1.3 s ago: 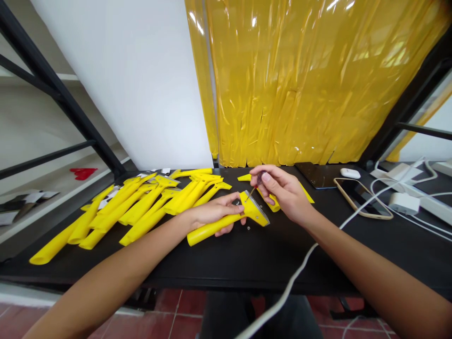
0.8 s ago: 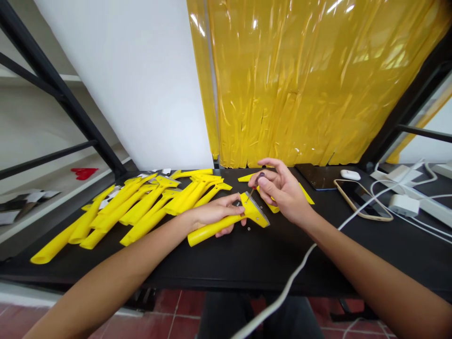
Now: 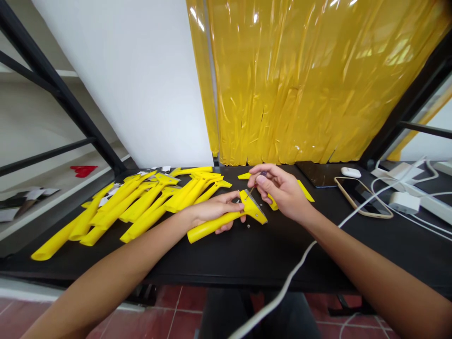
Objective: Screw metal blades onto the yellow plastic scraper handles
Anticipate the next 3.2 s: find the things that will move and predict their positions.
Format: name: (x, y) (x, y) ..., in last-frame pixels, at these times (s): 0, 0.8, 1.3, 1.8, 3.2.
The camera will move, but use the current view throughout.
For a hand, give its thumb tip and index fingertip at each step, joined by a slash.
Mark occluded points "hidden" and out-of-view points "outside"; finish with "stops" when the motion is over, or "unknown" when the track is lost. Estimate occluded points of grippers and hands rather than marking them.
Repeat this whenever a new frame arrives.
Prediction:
yellow scraper handle: (226, 218) (231, 194) (231, 198) (235, 202) (238, 199)
metal scraper blade: (257, 204) (252, 185) (273, 178) (285, 188) (283, 190)
yellow plastic clamp plate: (252, 207) (244, 187) (243, 192) (246, 198) (300, 187)
left hand: (247, 207)/(247, 204) (238, 197)/(246, 190) (239, 202)/(242, 192) (240, 208)/(246, 201) (239, 206)/(243, 204)
right hand: (258, 178)/(250, 171) (252, 194)/(242, 180) (271, 182)/(263, 178) (288, 188)/(285, 188) (298, 198)/(289, 174)

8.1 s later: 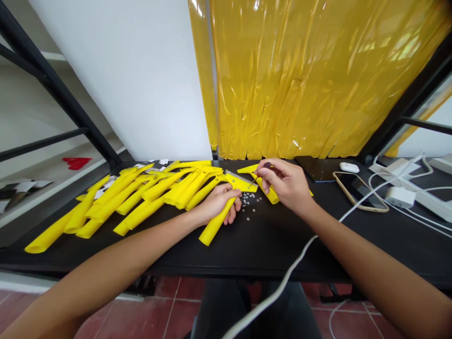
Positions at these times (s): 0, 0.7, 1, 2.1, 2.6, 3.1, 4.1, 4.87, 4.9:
metal scraper blade: (241, 177) (247, 182) (246, 182) (249, 185) (249, 184) (247, 182) (247, 183) (250, 186) (250, 186)
yellow plastic clamp plate: (240, 184) (244, 189) (243, 189) (247, 191) (247, 190) (245, 189) (245, 189) (248, 192) (248, 192)
left hand: (243, 191)/(239, 196) (245, 194)/(242, 201) stops
right hand: (260, 170)/(257, 174) (263, 177)/(263, 169) (260, 175)/(254, 174) (269, 169)/(263, 174) (266, 172)/(258, 173) (264, 169)/(257, 163) (263, 168)/(258, 165) (261, 172)/(258, 171) (261, 172)/(258, 170)

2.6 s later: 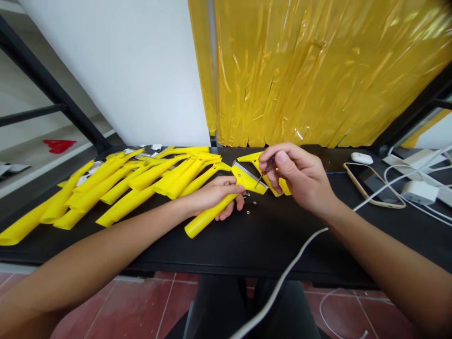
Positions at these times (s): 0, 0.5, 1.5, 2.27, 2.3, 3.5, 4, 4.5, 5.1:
small screwdriver: (266, 170) (266, 168) (265, 165) (263, 160) (262, 160) (265, 179) (263, 170) (262, 172) (265, 165)
metal scraper blade: (251, 173) (249, 170) (249, 171) (253, 175) (252, 175) (265, 202) (259, 190) (258, 188) (261, 191)
yellow plastic clamp plate: (248, 181) (245, 180) (246, 179) (249, 183) (248, 183) (255, 203) (252, 194) (251, 192) (253, 195)
left hand: (248, 188)/(243, 194) (246, 186)/(241, 192) (247, 185)/(242, 192) (249, 189)/(245, 195) (249, 189)/(245, 195) (250, 206)/(247, 211) (250, 202)/(244, 205) stops
right hand: (276, 158)/(264, 161) (271, 155)/(263, 148) (270, 154)/(263, 150) (267, 158)/(263, 157) (268, 158)/(263, 157) (267, 184)/(253, 191) (264, 168)/(263, 164) (258, 183)/(255, 175) (275, 157)/(265, 157)

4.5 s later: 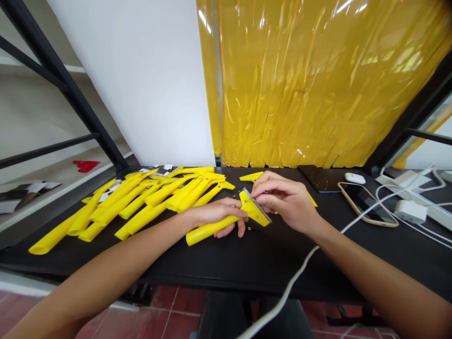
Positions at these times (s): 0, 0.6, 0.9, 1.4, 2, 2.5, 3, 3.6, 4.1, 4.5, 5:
small screwdriver: (260, 193) (262, 187) (261, 187) (262, 187) (261, 185) (264, 187) (261, 185) (261, 184) (267, 175) hidden hidden
metal scraper blade: (258, 205) (261, 208) (260, 207) (260, 205) (258, 204) (264, 214) (279, 230) (279, 230) (279, 230) (280, 232) (282, 233)
yellow plastic clamp plate: (253, 209) (255, 212) (254, 211) (254, 210) (253, 208) (253, 208) (252, 207) (251, 206) (249, 201) (246, 198) (244, 193)
left hand: (251, 216)/(247, 221) (252, 218)/(249, 222) (252, 218)/(248, 221) (252, 217)/(248, 220) (252, 214)/(248, 219) (253, 214)/(248, 218) (252, 213)/(247, 218) (252, 212)/(248, 217) (249, 208)/(244, 212) (247, 205)/(240, 207) (244, 200)/(238, 203)
right hand: (257, 202)/(254, 195) (269, 181)/(262, 180) (265, 184)/(259, 179) (271, 180)/(255, 175) (266, 184)/(258, 178) (265, 185)/(263, 181) (268, 180)/(260, 179) (263, 184)/(257, 176) (268, 180)/(263, 181) (293, 247)/(265, 212) (289, 245)/(268, 218)

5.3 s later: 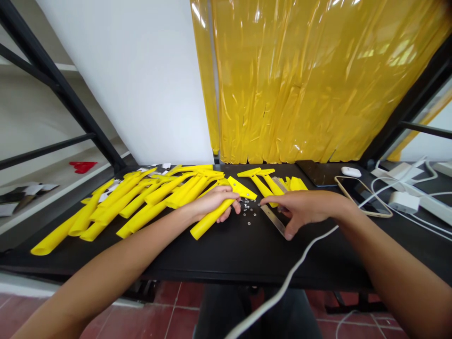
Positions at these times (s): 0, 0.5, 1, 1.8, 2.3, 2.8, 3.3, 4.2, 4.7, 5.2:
yellow scraper handle: (219, 211) (220, 212) (220, 211) (214, 206) (220, 187) (229, 198) (229, 199) (232, 200) stops
metal scraper blade: (275, 220) (275, 220) (279, 228) (285, 185) hidden hidden hidden (287, 189) stops
yellow plastic clamp plate: (241, 188) (243, 189) (245, 189) (241, 179) (248, 185) (251, 199) (250, 199) (309, 188) (317, 194) (317, 194)
left hand: (242, 195)/(236, 198) (244, 196)/(236, 198) (244, 196)/(236, 199) (239, 190)/(231, 194) (233, 195)/(240, 183) (237, 202)/(246, 189) (238, 207)/(241, 191) (239, 208)/(243, 188) (239, 207)/(245, 198) (238, 206)/(243, 197)
right hand: (288, 240)/(263, 208) (289, 242)/(263, 203) (283, 244)/(273, 215) (291, 196)/(289, 191) (255, 199)/(250, 177) (252, 214)/(246, 183) (253, 217)/(246, 184) (299, 198)/(291, 178) (327, 161)/(323, 166) (336, 164)/(342, 173)

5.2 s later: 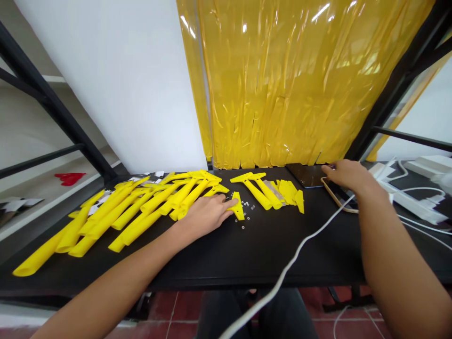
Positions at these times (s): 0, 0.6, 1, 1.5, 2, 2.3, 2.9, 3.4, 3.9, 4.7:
yellow scraper handle: (226, 204) (217, 196) (219, 197) (222, 205) (219, 203) (216, 208) (229, 201) (225, 201) (229, 196) (268, 184)
small screwdriver: hidden (258, 193) (254, 199) (251, 198) (251, 199) (254, 195) (266, 181) (257, 191) (249, 201) (274, 179)
left hand: (231, 211)/(236, 203) (225, 197)/(231, 189) (231, 197)/(226, 195) (236, 204)/(237, 202) (236, 200)/(227, 204) (238, 203)/(228, 203) (237, 205)/(231, 208) (235, 195)/(221, 205) (243, 196)/(234, 204) (203, 184)/(197, 183)
right hand: (320, 166)/(326, 174) (251, 195)/(248, 196) (247, 201)/(242, 198) (241, 201)/(239, 198) (241, 201)/(239, 198) (243, 196)/(242, 196) (254, 178)/(250, 181) (245, 192)/(245, 195) (235, 212)/(240, 202) (266, 183)/(267, 179)

